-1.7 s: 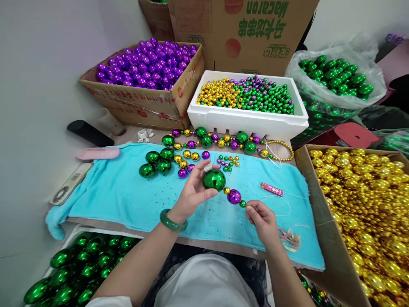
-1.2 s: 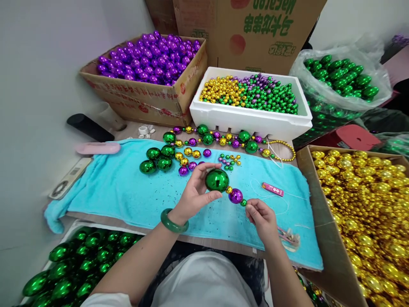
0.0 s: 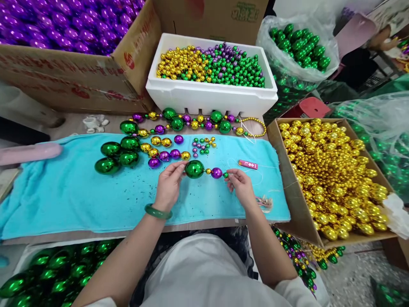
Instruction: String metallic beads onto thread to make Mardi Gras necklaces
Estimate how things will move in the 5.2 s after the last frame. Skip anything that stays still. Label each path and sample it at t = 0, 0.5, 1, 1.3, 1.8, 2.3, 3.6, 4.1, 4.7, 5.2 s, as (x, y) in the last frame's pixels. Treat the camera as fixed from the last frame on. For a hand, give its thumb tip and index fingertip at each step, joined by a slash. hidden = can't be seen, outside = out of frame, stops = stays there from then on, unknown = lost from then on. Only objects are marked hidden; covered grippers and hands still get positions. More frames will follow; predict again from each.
large green bead: (194, 169) (195, 172) hidden hidden hidden (189, 178) (189, 178) (208, 164) (222, 164) (222, 164)
thread strung with beads: (217, 173) (213, 174) (209, 176) (209, 172) (209, 174) (207, 175) (209, 176) (227, 164) (242, 164) (241, 164)
long beading needle: (212, 172) (199, 170) (170, 174) (151, 162) (143, 154) (141, 140) (78, 133) (61, 123) (194, 161) (223, 176)
pink lighter: (248, 165) (248, 165) (248, 165) (248, 165) (248, 165) (247, 159) hidden (253, 179) stops
left hand: (186, 165)/(186, 163) (175, 165)/(175, 166) (152, 172)/(153, 171) (172, 180)/(168, 170) (176, 174)/(173, 174) (169, 163)/(171, 161) (114, 146)/(117, 143) (115, 144)/(119, 144) (196, 166)/(199, 166) (205, 187)/(209, 183)
right hand: (228, 175)/(227, 173) (220, 173)/(215, 168) (182, 178)/(178, 176) (172, 176)/(168, 171) (177, 171)/(172, 166) (252, 166)/(247, 161) (230, 171)/(223, 167) (248, 162)/(246, 163) (208, 170)/(204, 165) (213, 181)/(211, 183)

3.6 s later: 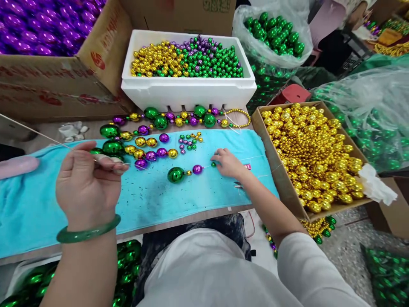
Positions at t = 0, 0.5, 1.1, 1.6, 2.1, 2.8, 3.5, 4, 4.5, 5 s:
large green bead: (176, 175) (194, 158) (210, 156) stops
thread strung with beads: (197, 170) (214, 156) (229, 154) stops
long beading needle: (42, 135) (21, 127) (179, 156) (210, 167) (218, 151) (221, 147) (184, 162) (183, 163) (186, 164) (196, 157)
small purple bead: hidden hidden hidden hidden hidden hidden (159, 142) (154, 141) (155, 143) (202, 166)
left hand: (86, 146)/(90, 143) (88, 145)/(94, 145) (181, 160)/(185, 160) (193, 180)/(197, 176) (184, 148)/(186, 148) (183, 152)/(186, 150) (159, 142)/(155, 136) (154, 144)/(151, 138) (160, 148)/(148, 133) (173, 156)/(175, 149)
right hand: (218, 163)/(212, 160) (235, 152)/(233, 153) (194, 163)/(190, 159) (199, 173)/(198, 175) (209, 169)/(206, 173) (211, 167)/(207, 167) (200, 176)/(196, 176) (200, 177)/(196, 178) (201, 177)/(197, 178) (204, 171)/(204, 172)

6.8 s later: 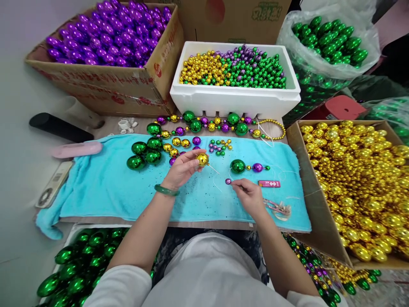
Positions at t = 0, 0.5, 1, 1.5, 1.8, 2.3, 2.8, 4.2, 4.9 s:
long beading needle: (217, 172) (227, 175) (229, 159) (232, 156) (227, 158) (215, 160) (214, 161) (208, 162) (208, 161)
small purple bead: (228, 181) (230, 178) (239, 175) (242, 175) (238, 176) (232, 177) (231, 179) (228, 182) (226, 181)
medium gold bead: (203, 159) (225, 172) (233, 167) (237, 167) (232, 168) (224, 170) (224, 170) (220, 174) (219, 173)
small green bead: hidden hidden hidden hidden (214, 143) (201, 144) (200, 145) (213, 168) (212, 166)
left hand: (201, 161)/(206, 151) (217, 179)/(223, 167) (206, 153)/(208, 151) (221, 156)/(221, 153) (215, 146)/(216, 144) (198, 141)/(204, 138) (197, 142)/(203, 140) (191, 148)/(191, 146) (200, 155)/(194, 145)
right hand: (234, 185)/(230, 186) (232, 183)/(231, 183) (241, 179)/(241, 180) (244, 178)/(244, 180) (241, 180)/(240, 181) (236, 182)/(235, 185) (236, 182)/(235, 185) (232, 185)/(231, 187) (231, 184)/(230, 187)

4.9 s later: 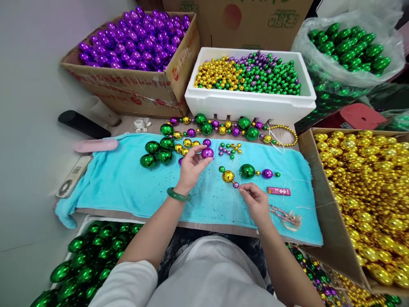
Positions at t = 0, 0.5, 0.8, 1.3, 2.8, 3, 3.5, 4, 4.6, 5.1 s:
long beading needle: (218, 165) (218, 165) (219, 165) (221, 170) (220, 149) (224, 161) (223, 163) (206, 167) stops
small purple bead: (236, 185) (236, 185) (236, 186) (237, 186) hidden hidden hidden (222, 180) stops
medium purple bead: (208, 154) (209, 155) (209, 156) (211, 162) (220, 171) (221, 174) (212, 196) stops
small gold bead: hidden hidden hidden hidden hidden hidden (234, 140) (190, 141) (188, 141) (215, 186)
left hand: (212, 158)/(206, 147) (215, 161)/(206, 146) (214, 162)/(204, 145) (213, 166)/(206, 149) (220, 137)/(224, 136) (238, 152)/(239, 154) (234, 140)/(237, 139) (189, 137)/(193, 137) (186, 139)/(189, 137) (191, 146)/(185, 133)
right hand: (241, 189)/(239, 191) (241, 188)/(239, 191) (240, 189)/(239, 191) (240, 187)/(239, 189) (226, 172)/(224, 173) (228, 178)/(226, 179) (230, 186)/(227, 185) (216, 190)/(216, 191) stops

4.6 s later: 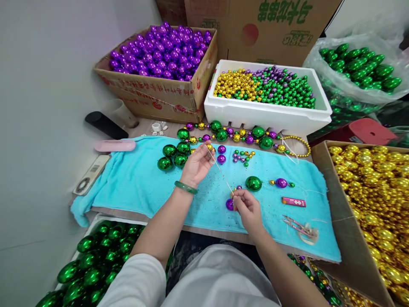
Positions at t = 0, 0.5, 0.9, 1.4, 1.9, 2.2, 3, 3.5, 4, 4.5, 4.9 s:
long beading needle: (222, 173) (224, 174) (237, 171) (230, 173) (213, 181) (210, 179) (220, 181) (231, 191) (230, 192) (205, 163) (201, 172)
small gold bead: (210, 147) (233, 193) (241, 185) (234, 190) (226, 194) (225, 194) (229, 188) (231, 189) (231, 190) (224, 175) (226, 175)
large green bead: (180, 160) (180, 160) (181, 160) (183, 160) (185, 155) (188, 156) (200, 167) (207, 177) (208, 179) (211, 168) (207, 183)
left hand: (209, 145)/(210, 143) (213, 153)/(208, 139) (190, 149)/(189, 146) (188, 164)/(180, 155) (181, 150)/(186, 152) (183, 151)/(185, 153) (209, 178)/(190, 151) (218, 193)/(198, 157) (223, 194)/(209, 164) (200, 162)/(206, 161) (194, 164)/(200, 166)
right hand: (233, 196)/(232, 197) (233, 195)/(232, 196) (243, 189)/(242, 191) (238, 189)/(237, 192) (229, 198)/(229, 203) (228, 199)/(228, 203) (230, 192)/(230, 195) (230, 191)/(230, 193) (229, 191)/(229, 193) (224, 175)/(224, 175) (206, 175)/(201, 175)

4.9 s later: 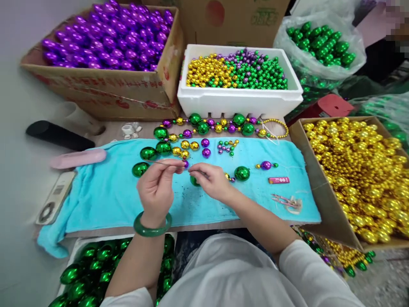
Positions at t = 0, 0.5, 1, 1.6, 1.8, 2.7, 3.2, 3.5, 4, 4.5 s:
long beading needle: (185, 170) (146, 172) (200, 165) (250, 159) (255, 154) (243, 155) (224, 166) (220, 168) (223, 174) (236, 158)
large green bead: (194, 180) (206, 174) (215, 170) (209, 170) stops
small purple bead: hidden hidden hidden hidden hidden hidden (203, 143) (198, 146) (213, 163) (243, 175)
left hand: (175, 164)/(183, 164) (197, 184)/(195, 181) (220, 168)/(220, 165) (189, 169)/(195, 161) (197, 155)/(200, 151) (222, 151)/(224, 150) (202, 142)/(205, 137) (197, 146)/(201, 139) (210, 162)/(210, 149) (179, 150)/(179, 148)
right hand: (192, 172)/(187, 173) (190, 181)/(180, 180) unknown

